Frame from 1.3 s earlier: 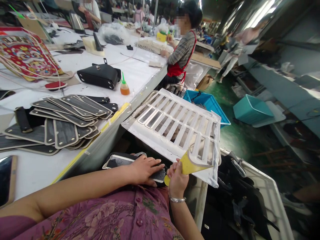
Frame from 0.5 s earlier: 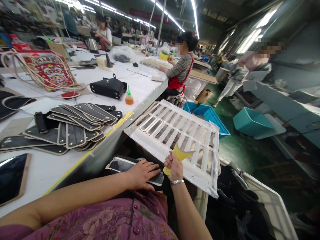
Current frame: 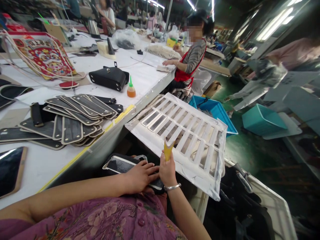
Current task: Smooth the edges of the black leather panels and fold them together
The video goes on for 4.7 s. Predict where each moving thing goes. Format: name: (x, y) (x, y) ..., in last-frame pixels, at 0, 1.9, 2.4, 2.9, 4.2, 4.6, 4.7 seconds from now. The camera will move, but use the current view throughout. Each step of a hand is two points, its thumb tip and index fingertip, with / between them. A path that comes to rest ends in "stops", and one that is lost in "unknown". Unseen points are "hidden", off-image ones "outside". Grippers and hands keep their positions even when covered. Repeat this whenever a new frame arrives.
yellow plastic scraper: (167, 152) (185, 186) (175, 176) (183, 174) (152, 192) (111, 188) (104, 192)
black leather handbag: (131, 169) (131, 171) (129, 172) (131, 169) (127, 180) (133, 179) (134, 179)
left hand: (155, 194)/(162, 175) (156, 197)/(163, 170) (154, 196)/(161, 172) (154, 195)/(163, 171) (108, 174)/(116, 149) unknown
right hand: (162, 153)/(162, 152) (176, 179)/(175, 175) (175, 174)/(175, 170) (175, 171)/(175, 167) (151, 185)/(145, 182) (106, 184)/(107, 182) (98, 189)/(102, 184)

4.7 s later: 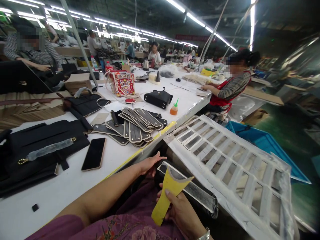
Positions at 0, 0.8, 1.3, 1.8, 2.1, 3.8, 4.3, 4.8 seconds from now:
yellow plastic scraper: (169, 192) (154, 179) (157, 177) (159, 179) (160, 181) (171, 148) (153, 152) hidden
left hand: (159, 153)/(166, 159) (161, 151)/(170, 160) (169, 154)/(173, 160) (170, 155)/(171, 162) (180, 163)/(176, 163) (156, 167)/(160, 160) unknown
right hand: (168, 187)/(163, 185) (156, 173)/(148, 179) (157, 173)/(151, 176) unknown

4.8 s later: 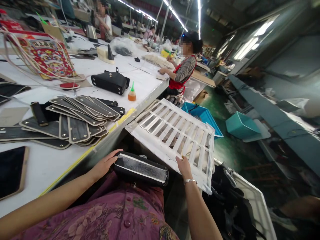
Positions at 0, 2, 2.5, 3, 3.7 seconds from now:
black leather handbag: (142, 171) (125, 155) (125, 161) (126, 170) (144, 157)
black leather panel with studs: (78, 129) (78, 129) (72, 125) (86, 150) (139, 168)
left hand: (118, 155)/(123, 150) (125, 161)/(127, 142) (52, 128)/(55, 131) (7, 148)/(23, 144) (115, 155)/(114, 154)

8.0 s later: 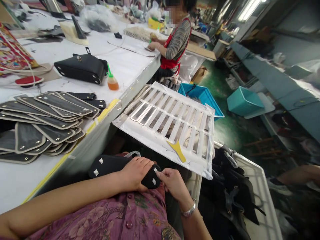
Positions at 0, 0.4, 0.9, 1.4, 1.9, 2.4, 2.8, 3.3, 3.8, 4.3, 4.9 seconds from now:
black leather handbag: (127, 167) (127, 169) (126, 166) (126, 175) (123, 176) (113, 170) (111, 170) (112, 170) (112, 172) (112, 170) (112, 169)
black leather panel with studs: (125, 171) (126, 171) (125, 171) (126, 171) (124, 171) (115, 167) (113, 167) (115, 166) (114, 168) (114, 167) (115, 165)
left hand: (147, 190)/(154, 165) (148, 187)/(154, 167) (148, 187)/(153, 167) (147, 175)/(148, 163) (118, 162)/(118, 144) (90, 163)/(98, 152) (91, 161)/(97, 152) (92, 160)/(97, 153) (91, 162)/(100, 152) (90, 163)/(97, 151) (93, 158)/(100, 152)
right hand: (157, 171)/(161, 180) (158, 172)/(161, 181) (157, 171)/(161, 180) (156, 171)/(163, 178) (131, 185)/(133, 162) (99, 178)/(103, 153) (100, 176)/(104, 153) (98, 171)/(101, 153) (96, 173)/(99, 156) (96, 175)/(99, 155) (103, 162)/(107, 154)

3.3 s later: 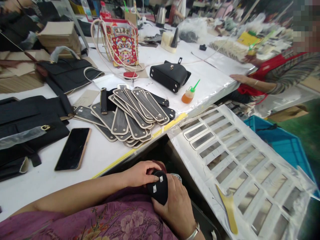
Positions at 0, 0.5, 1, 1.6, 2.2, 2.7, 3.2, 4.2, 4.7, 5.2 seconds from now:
black leather handbag: (175, 210) (175, 213) (177, 212) (175, 207) (174, 212) (178, 217) (184, 223) (186, 226) (184, 211) (188, 230)
black leather panel with studs: (179, 207) (179, 210) (181, 210) (179, 205) (178, 208) (183, 213) (185, 216) (186, 219) (182, 213) (189, 223)
left hand: (158, 180)/(162, 173) (157, 182)/(164, 174) (158, 186)/(164, 173) (162, 182)/(166, 176) (158, 183)/(166, 175) (161, 186)/(165, 177) (177, 227)/(188, 194) (188, 239)/(196, 211) outside/(216, 236) (170, 233)/(193, 202)
right hand: (157, 194)/(164, 175) (156, 197)/(163, 177) (156, 200)/(164, 178) (164, 187)/(166, 177) (164, 182)/(166, 177) (161, 189)/(170, 174) (194, 216)/(195, 208) outside/(212, 226) outside/(217, 231) outside/(214, 223)

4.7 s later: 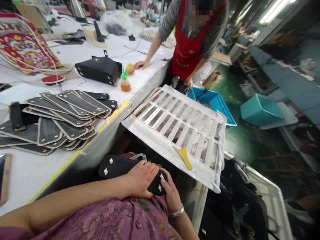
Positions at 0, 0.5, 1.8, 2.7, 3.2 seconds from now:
black leather handbag: (133, 171) (136, 181) (127, 181) (119, 179) (128, 183)
black leather panel with studs: (131, 173) (136, 176) (128, 176) (121, 172) (129, 175)
left hand: (155, 193)/(158, 173) (119, 191)/(135, 160) (125, 172)/(127, 162) (102, 164)/(113, 154) (103, 168)/(114, 157)
right hand: (163, 179)/(161, 170) (159, 180)/(158, 166) (130, 169)/(136, 166) (115, 158)/(123, 160) (142, 177)/(151, 162)

